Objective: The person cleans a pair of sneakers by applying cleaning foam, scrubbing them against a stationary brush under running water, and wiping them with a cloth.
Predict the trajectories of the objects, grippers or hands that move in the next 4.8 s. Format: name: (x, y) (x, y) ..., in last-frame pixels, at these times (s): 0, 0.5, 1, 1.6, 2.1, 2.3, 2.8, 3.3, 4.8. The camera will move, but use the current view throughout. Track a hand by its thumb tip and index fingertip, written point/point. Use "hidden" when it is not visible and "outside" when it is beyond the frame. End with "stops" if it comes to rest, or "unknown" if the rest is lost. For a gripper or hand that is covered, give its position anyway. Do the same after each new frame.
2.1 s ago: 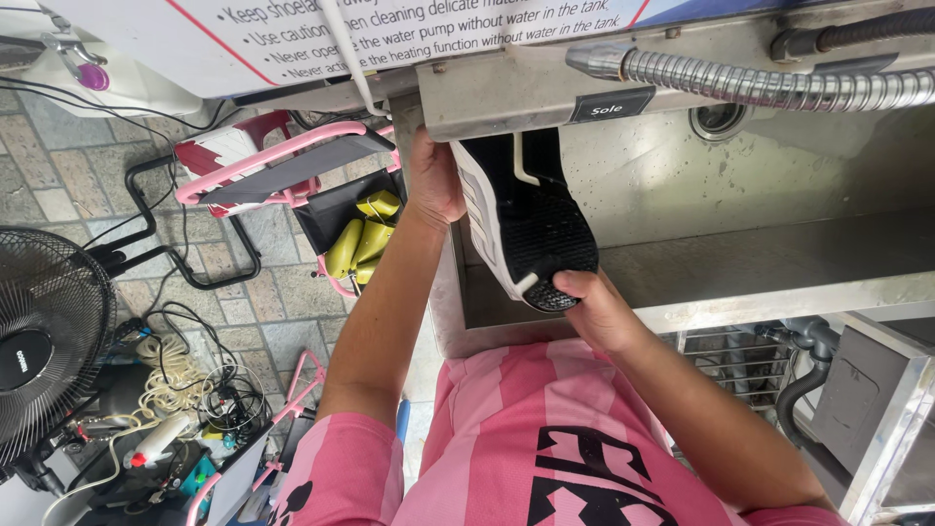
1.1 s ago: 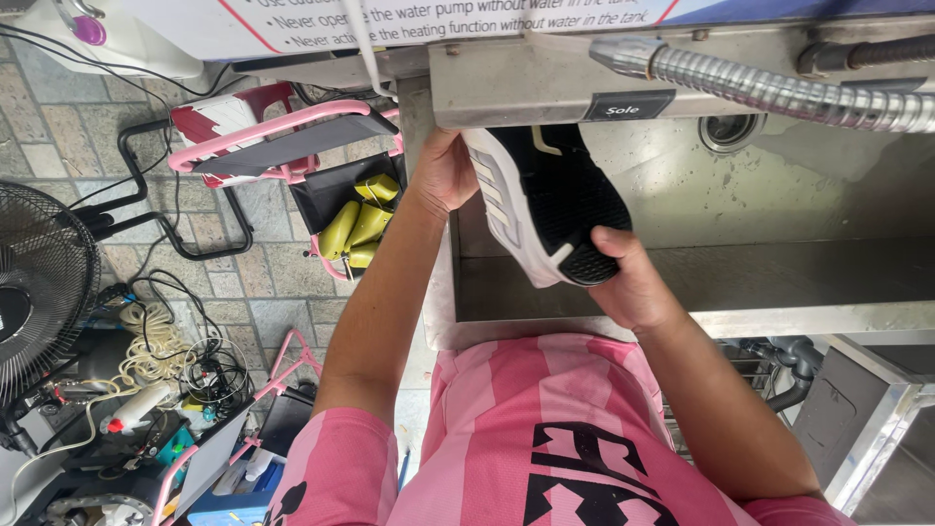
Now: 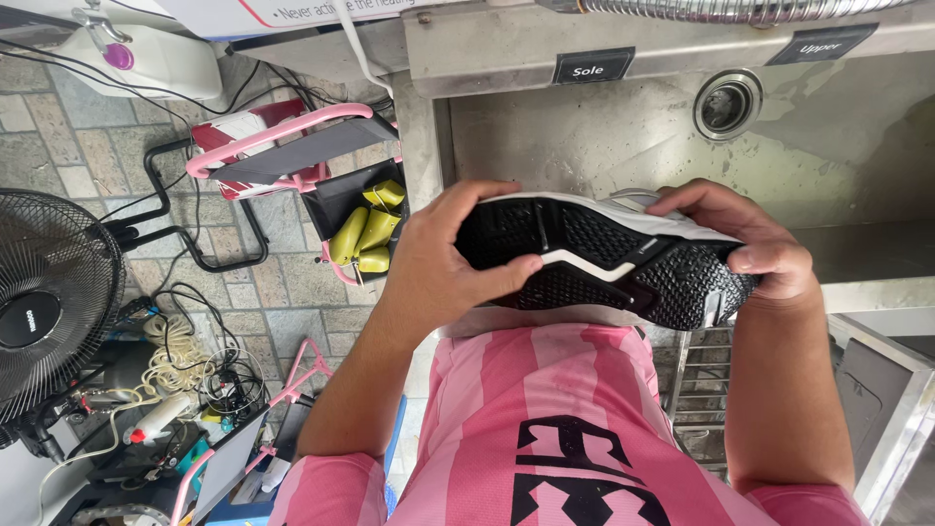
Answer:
white and grey sneaker with black sole: (602, 256) (525, 179) (495, 151) (489, 155) (490, 153) (491, 148) (488, 147) (487, 152) (569, 232)
left hand: (533, 263)/(510, 194) (441, 118)/(497, 102) (449, 107)/(476, 93) (450, 113)/(472, 89) (448, 111)/(477, 88) (450, 106)/(477, 85) (444, 112)/(480, 88) (442, 111)/(474, 86) (488, 172)/(496, 151)
right hand: (740, 262)/(660, 211) (595, 215)/(545, 199) (536, 138)/(485, 138) (527, 139)/(478, 132) (526, 141)/(478, 137) (522, 130)/(478, 130) (517, 146)/(478, 137) (512, 140)/(474, 135) (706, 320)/(631, 220)

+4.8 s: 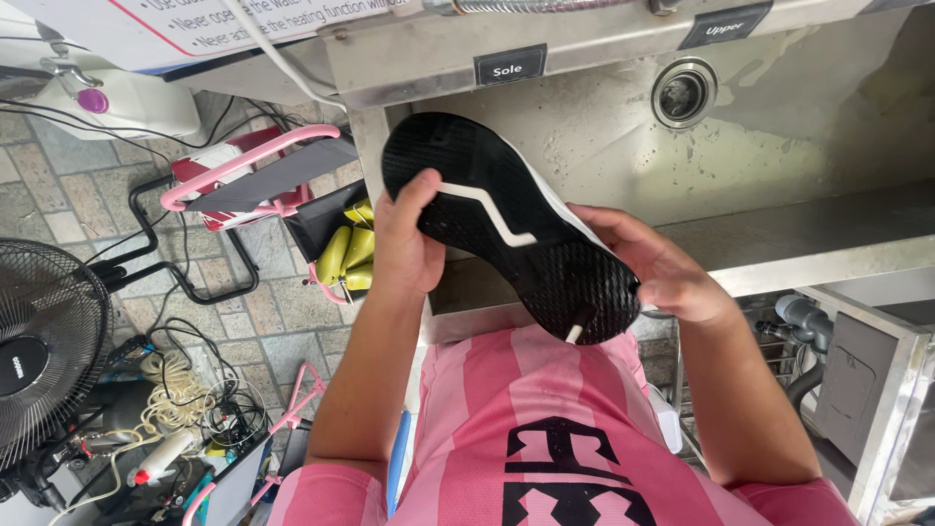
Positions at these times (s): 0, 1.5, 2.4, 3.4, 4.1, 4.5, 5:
white and grey sneaker with black sole: (511, 229) (431, 153) (437, 149) (717, 260) (743, 242) (756, 251) (897, 225)
left hand: (429, 179)/(436, 158) (374, 152)/(336, 128) (383, 155)/(345, 135) (699, 339)/(713, 252) (804, 285)/(771, 180) (840, 288)/(835, 162) outside
right hand: (644, 302)/(573, 213) (488, 117)/(512, 77) (499, 112)/(510, 100) (769, 217)/(695, 202) (796, 268)/(785, 259) (756, 318)/(746, 295) (871, 319)/(899, 283)

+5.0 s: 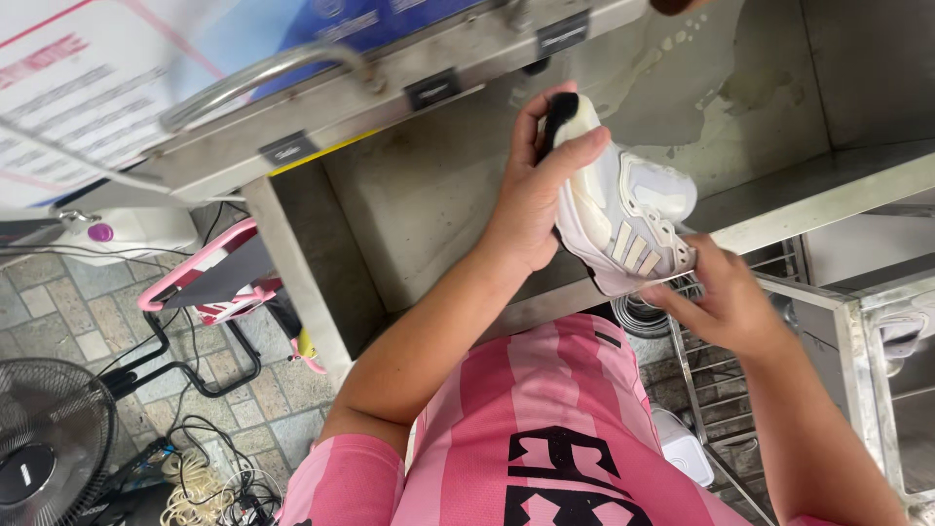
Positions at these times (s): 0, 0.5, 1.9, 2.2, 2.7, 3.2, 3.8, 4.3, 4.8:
white and grey sneaker with black sole: (617, 205) (729, 123) (695, 111) (705, 107) (704, 101) (698, 96) (703, 83) (690, 67) (695, 84)
left hand: (595, 144)/(576, 95) (668, 40)/(706, 57) (605, 71)/(631, 79) (609, 67)/(637, 70) (608, 53)/(638, 55) (612, 49)/(628, 47) (613, 42)/(627, 44) (604, 42)/(621, 42) (607, 43)/(624, 37)
right hand: (660, 289)/(668, 253) (767, 182)/(764, 154) (757, 103)/(772, 113) (768, 101)/(787, 112) (769, 98)/(791, 107) (765, 91)/(786, 99) (778, 102)/(773, 91) (755, 37)/(757, 39) (753, 80)/(774, 74)

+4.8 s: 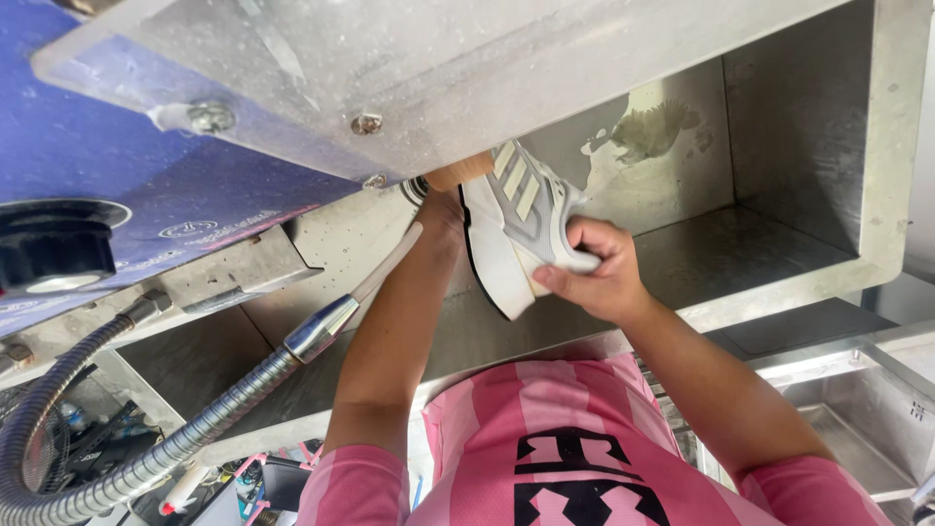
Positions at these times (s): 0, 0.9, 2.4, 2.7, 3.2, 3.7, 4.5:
white and grey sneaker with black sole: (519, 212) (515, 189) (509, 195) (518, 200) (534, 221) (545, 232) (535, 221)
left hand: (447, 114)/(472, 103) (455, 99)/(482, 90) (537, 238)/(477, 152) (535, 238)/(491, 166) (536, 245)/(508, 180) (515, 212)/(499, 169) (498, 193)/(511, 181)
right hand: (540, 266)/(565, 260) (538, 212)/(563, 212) (519, 138)/(533, 152) (518, 124)/(522, 132) (518, 127)/(533, 106) (520, 107)/(520, 105) (514, 104)/(523, 97)

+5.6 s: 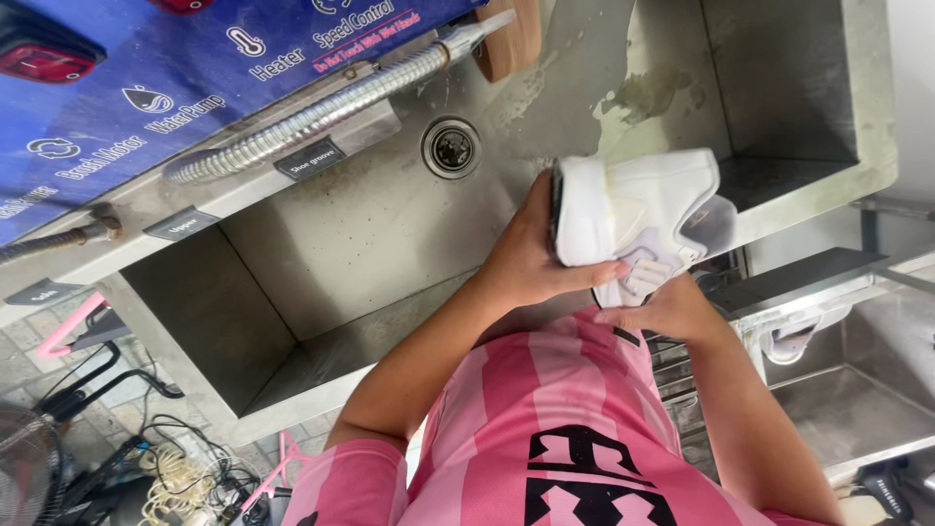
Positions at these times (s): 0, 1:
white and grey sneaker with black sole: (640, 226) (558, 125)
left hand: (616, 278)/(581, 166) (478, 79)/(494, 71)
right hand: (610, 329)/(612, 253) (547, 131)/(532, 146)

